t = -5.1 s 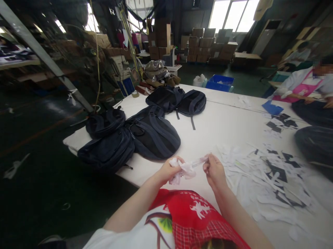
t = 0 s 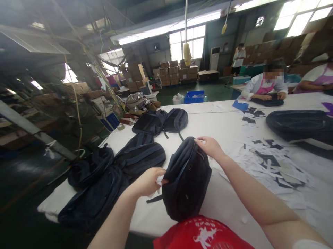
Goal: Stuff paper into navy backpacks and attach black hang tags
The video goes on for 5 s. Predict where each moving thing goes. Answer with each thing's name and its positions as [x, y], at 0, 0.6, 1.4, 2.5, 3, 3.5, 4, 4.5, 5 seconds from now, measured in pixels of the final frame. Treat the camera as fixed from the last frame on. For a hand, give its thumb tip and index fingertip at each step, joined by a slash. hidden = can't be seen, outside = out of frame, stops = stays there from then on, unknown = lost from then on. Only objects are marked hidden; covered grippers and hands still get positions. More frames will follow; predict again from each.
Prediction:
navy backpack: [187, 178] [193, 178] [192, 171] [207, 180] [200, 173] [195, 167] [193, 166] [188, 174] [191, 180]
crumpled white wad: [160, 181] [177, 179] [174, 170] [184, 186] [179, 176] [175, 168] [171, 172] [171, 183] [168, 194]
left hand: [165, 182]/[165, 185] [187, 175]/[181, 184] [187, 166]/[184, 173] [192, 175]/[196, 177] unknown
right hand: [197, 140]/[197, 141] [206, 140]/[206, 142] [194, 190]/[192, 185] unknown

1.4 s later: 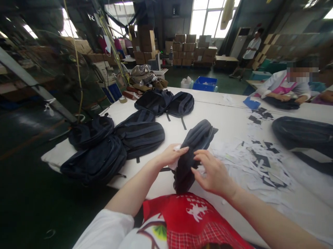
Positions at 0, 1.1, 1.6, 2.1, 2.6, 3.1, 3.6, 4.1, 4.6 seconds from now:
navy backpack: [194, 154] [210, 164] [207, 158] [206, 152] [199, 151] [190, 158] [187, 162] [187, 165] [188, 161]
crumpled white wad: [176, 149] [182, 165] [179, 156] [177, 148] [172, 151] [172, 161] [167, 169] [167, 170] [168, 162]
left hand: [190, 148]/[185, 154] [194, 157]/[196, 160] unknown

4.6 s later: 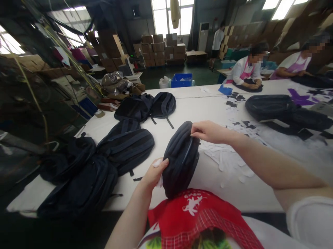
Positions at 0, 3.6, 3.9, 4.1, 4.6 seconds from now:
navy backpack: [181, 159] [165, 163] [165, 163] [165, 163] [176, 189]
crumpled white wad: [158, 168] hidden hidden hidden [175, 200]
black and white hang tags: hidden [239, 135] [246, 129] [252, 128] [225, 149]
right hand: [192, 135]/[194, 136] [242, 134]/[245, 134] [251, 125]/[248, 127] [253, 122]/[252, 118] [228, 141]/[219, 135]

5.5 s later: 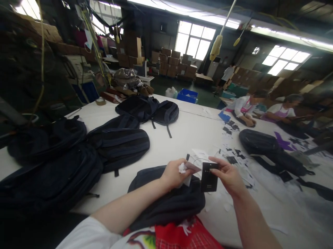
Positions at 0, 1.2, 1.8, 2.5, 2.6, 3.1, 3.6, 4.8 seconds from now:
navy backpack: [169, 199] [169, 199] [169, 199] [169, 199] [169, 199] [174, 199] [183, 191] [186, 188]
crumpled white wad: [183, 168] [183, 176] [183, 175] [181, 175] [174, 169] [166, 201] [183, 184] [174, 183]
black and white hang tags: [205, 176] [196, 170] [192, 168] [196, 172] [211, 171] [214, 181] [231, 220] [218, 209]
left hand: [193, 173]/[192, 170] [195, 176]/[193, 175] [193, 177]/[189, 175] [190, 178]/[187, 174] [183, 176]/[182, 173] [170, 212]/[177, 215] [199, 188]/[197, 181] [188, 179]/[181, 180]
right hand: [211, 170]/[209, 159] [198, 161]/[200, 157] [194, 155]/[192, 158] [194, 155]/[193, 137] [199, 157]/[202, 136] [221, 214]/[206, 197] [204, 192]/[205, 189] [218, 209]/[218, 200]

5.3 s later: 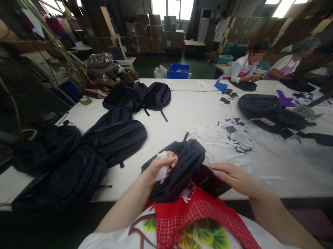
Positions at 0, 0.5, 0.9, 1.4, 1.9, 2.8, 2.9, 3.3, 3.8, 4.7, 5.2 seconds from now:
navy backpack: [177, 169] [176, 169] [176, 168] [175, 164] [177, 163] [176, 163] [176, 163] [177, 163] [174, 162] [168, 176] [168, 164]
crumpled white wad: [162, 167] [162, 167] [162, 170] [188, 179] [187, 180] [179, 190] [178, 189] [180, 184] [183, 176] [189, 152] [160, 141]
black and white hang tags: [211, 181] [213, 168] [214, 175] [213, 185] [212, 186] [215, 192] [216, 190] [213, 186] [212, 176] [199, 151] [179, 138]
left hand: [173, 160]/[168, 163] [174, 161]/[168, 165] [177, 169]/[180, 166] [196, 187]/[194, 147] [195, 186]/[195, 147] [196, 190]/[191, 192] [196, 189]/[190, 193] [198, 188]/[191, 191] [200, 175]/[194, 176] [198, 163]/[199, 134] [178, 138]/[174, 141]
right hand: [214, 172]/[208, 178] [224, 168]/[215, 163] [221, 175]/[215, 173] [225, 175]/[209, 187] [214, 171]/[202, 183] [211, 183]/[212, 184] [212, 180]/[214, 180] [221, 172]/[225, 176] [214, 185]/[212, 179] [193, 150]/[197, 152] [205, 151]/[201, 152]

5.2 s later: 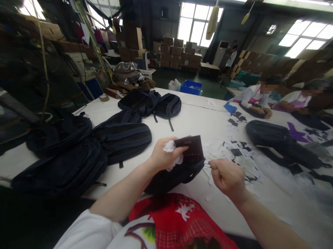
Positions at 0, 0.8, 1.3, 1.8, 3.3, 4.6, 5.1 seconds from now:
navy backpack: [174, 173] [182, 163] [248, 147] [295, 135] hidden hidden hidden
navy backpack: [123, 142] [123, 142] [123, 142] [123, 142] [123, 142] [118, 136] [115, 124]
crumpled white wad: [171, 148] hidden hidden hidden [145, 186] [132, 157] [131, 143]
black and white hang tags: [189, 149] [192, 180] hidden hidden hidden hidden hidden
left hand: [188, 149]/[184, 151] [197, 187]/[199, 191] unknown
right hand: [212, 167]/[208, 168] [186, 186]/[182, 177] unknown

